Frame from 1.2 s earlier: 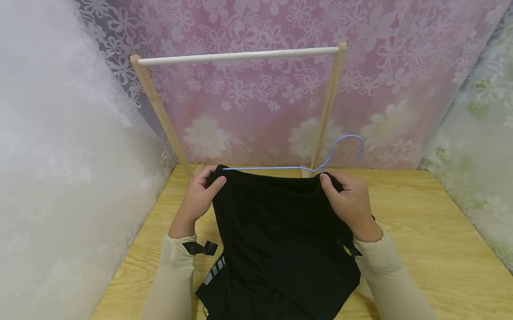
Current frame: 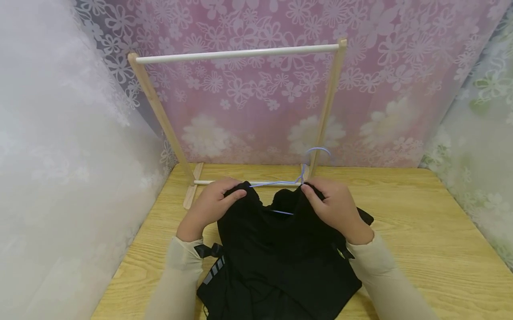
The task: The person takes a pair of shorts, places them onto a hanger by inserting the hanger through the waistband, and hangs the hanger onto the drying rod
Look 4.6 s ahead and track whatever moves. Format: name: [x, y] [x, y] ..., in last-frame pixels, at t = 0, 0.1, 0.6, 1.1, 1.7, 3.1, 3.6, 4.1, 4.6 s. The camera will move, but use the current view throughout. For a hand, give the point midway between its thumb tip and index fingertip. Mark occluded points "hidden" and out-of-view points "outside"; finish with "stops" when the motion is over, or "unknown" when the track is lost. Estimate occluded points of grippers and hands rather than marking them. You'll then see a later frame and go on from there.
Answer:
black shorts: [279, 256] [279, 258] [279, 259] [278, 258] [273, 258] [268, 256] [266, 254] [262, 237] [272, 200]
light blue hanger: [301, 181] [296, 184] [281, 194] [273, 193] [278, 203] [274, 213] [283, 213] [288, 191] [301, 182]
left hand: [253, 191] [257, 193] [275, 202] [273, 198] [275, 202] [281, 218] [287, 210] [274, 204] [294, 238]
right hand: [307, 190] [304, 194] [293, 201] [291, 201] [288, 217] [287, 227] [299, 233] [300, 215] [301, 209]

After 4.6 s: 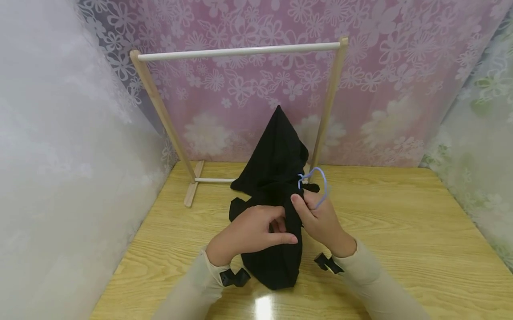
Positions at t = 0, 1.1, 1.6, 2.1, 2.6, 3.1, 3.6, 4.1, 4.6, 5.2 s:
black shorts: [273, 197] [274, 190] [254, 187] [255, 205] [261, 212] [261, 212] [262, 201] [266, 175] [265, 151] [252, 143]
light blue hanger: [301, 180] [271, 152] [251, 154] [265, 175] [264, 178] [267, 180] [280, 166] [295, 137] [280, 90] [244, 75]
left hand: [294, 236] [262, 190] [235, 167] [247, 178] [259, 182] [264, 184] [258, 175] [242, 165] [232, 152] [230, 153]
right hand: [301, 207] [295, 204] [321, 174] [305, 194] [304, 194] [301, 197] [308, 185] [320, 160] [309, 117] [276, 93]

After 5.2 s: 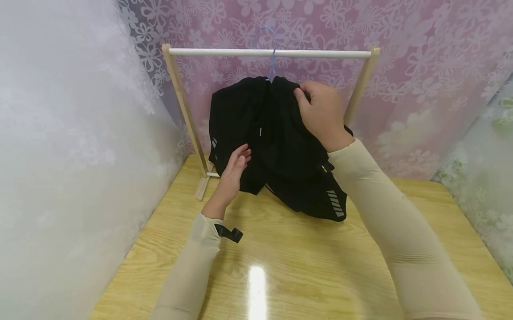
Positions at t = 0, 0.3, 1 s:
black shorts: [274, 142] [274, 156] [272, 157]
light blue hanger: [273, 75] [260, 91] [257, 91]
left hand: [251, 151] [253, 154] [277, 184]
right hand: [303, 95] [292, 107] [340, 159]

